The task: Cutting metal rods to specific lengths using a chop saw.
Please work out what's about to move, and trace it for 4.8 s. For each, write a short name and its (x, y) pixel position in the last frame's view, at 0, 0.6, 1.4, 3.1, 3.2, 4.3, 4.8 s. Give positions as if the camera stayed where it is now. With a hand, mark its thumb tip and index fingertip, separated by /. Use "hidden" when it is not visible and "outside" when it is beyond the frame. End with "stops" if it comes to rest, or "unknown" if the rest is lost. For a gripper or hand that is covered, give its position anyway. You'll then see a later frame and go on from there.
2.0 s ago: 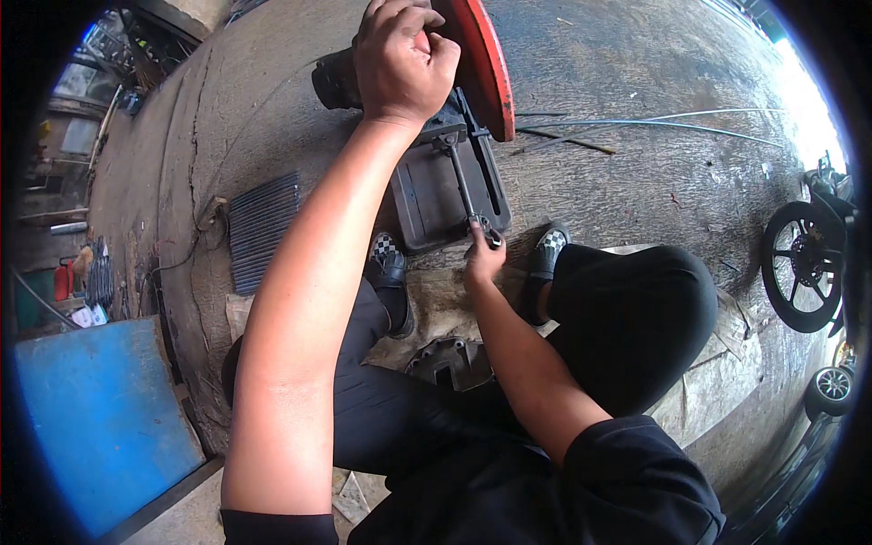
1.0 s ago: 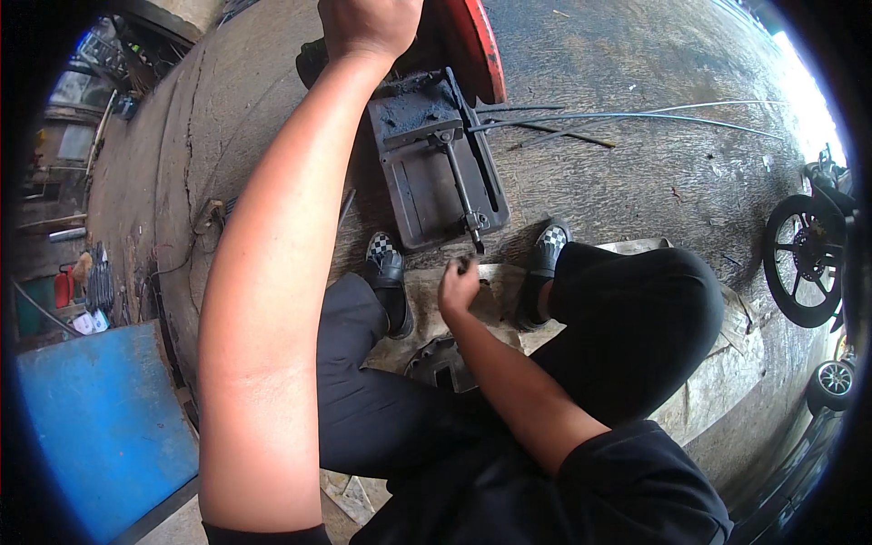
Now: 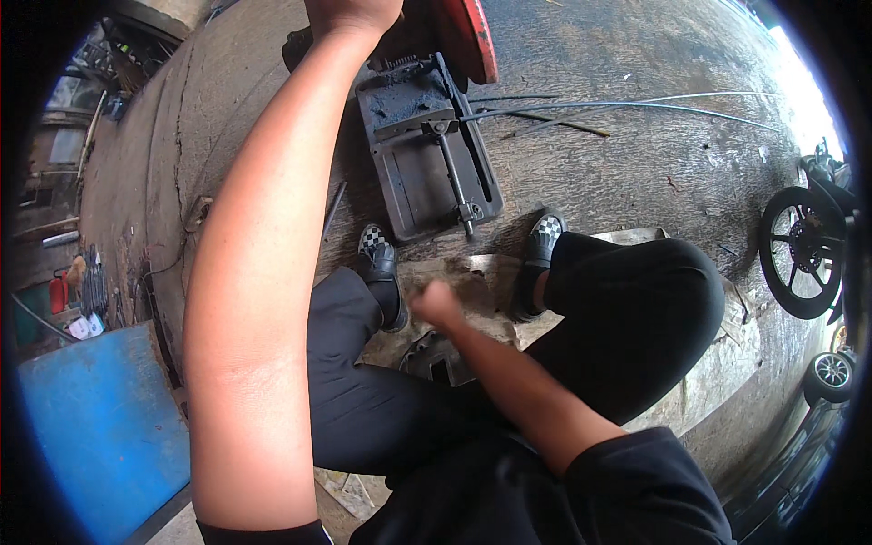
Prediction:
red chop saw head: (443, 30) (453, 32) (420, 11) stops
short metal rod: (332, 213) (332, 213) (332, 213) (341, 211) (335, 211) (389, 160) (386, 158)
long metal rod: (613, 104) (613, 104) (613, 104) (435, 119) (431, 120) (381, 106) (363, 103)
left hand: outside outside (379, 47)/outside (345, 220)/(340, 219) (339, 216)/(336, 216) (372, 163)/(370, 164) (363, 162)/(360, 163)
right hand: (412, 299)/(426, 296) (427, 296)/(433, 285) (497, 227)/(497, 217) (537, 144)/(529, 129) (536, 144)/(527, 130) (497, 139)/(493, 121) (479, 132)/(468, 130)

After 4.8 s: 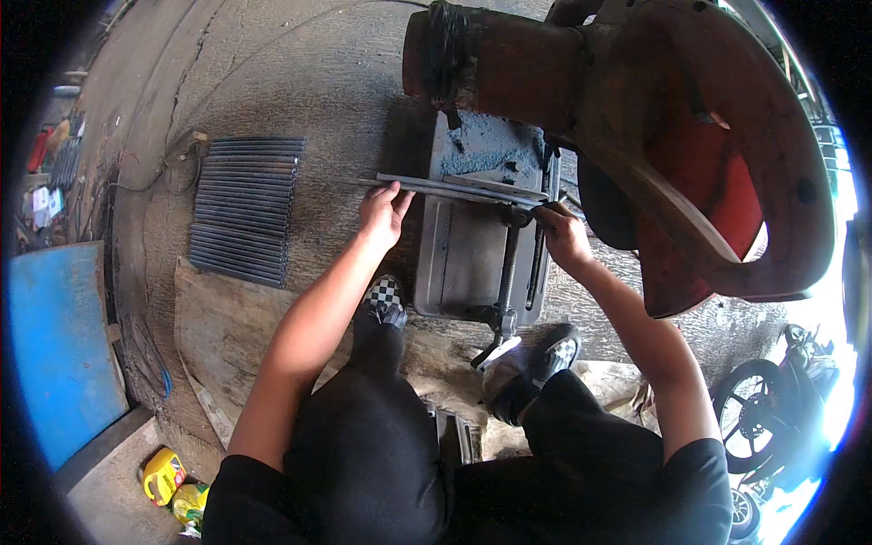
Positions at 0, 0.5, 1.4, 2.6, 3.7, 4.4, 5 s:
short metal rod: (425, 189) (434, 191) (429, 190) (432, 191) (436, 192) (438, 193) (445, 193)
left hand: (396, 183)/(392, 181) (398, 182)/(398, 183) (416, 187)/(410, 186) (417, 188)/(407, 182) (421, 190)/(413, 186) stops

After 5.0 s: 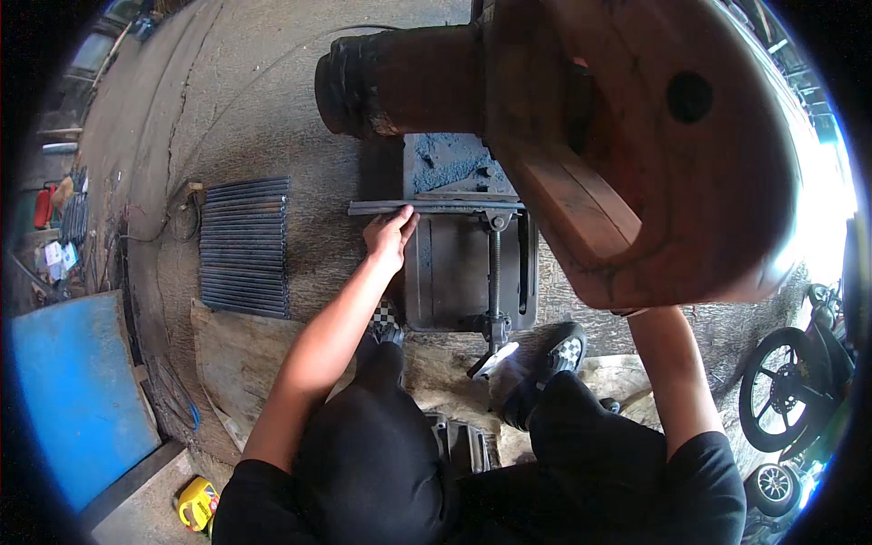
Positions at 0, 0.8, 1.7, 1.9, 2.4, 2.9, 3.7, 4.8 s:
red chop saw head: (599, 129) (599, 129) (599, 129) (599, 129) (578, 124) (557, 207) (505, 292) (500, 294)
left hand: (408, 209)/(401, 205) (412, 209)/(407, 208) (416, 209)/(411, 208) (420, 207)/(415, 206) (418, 205)/(410, 205) (422, 201)/(411, 200) (431, 218)/(422, 194) (418, 208)/(419, 185)

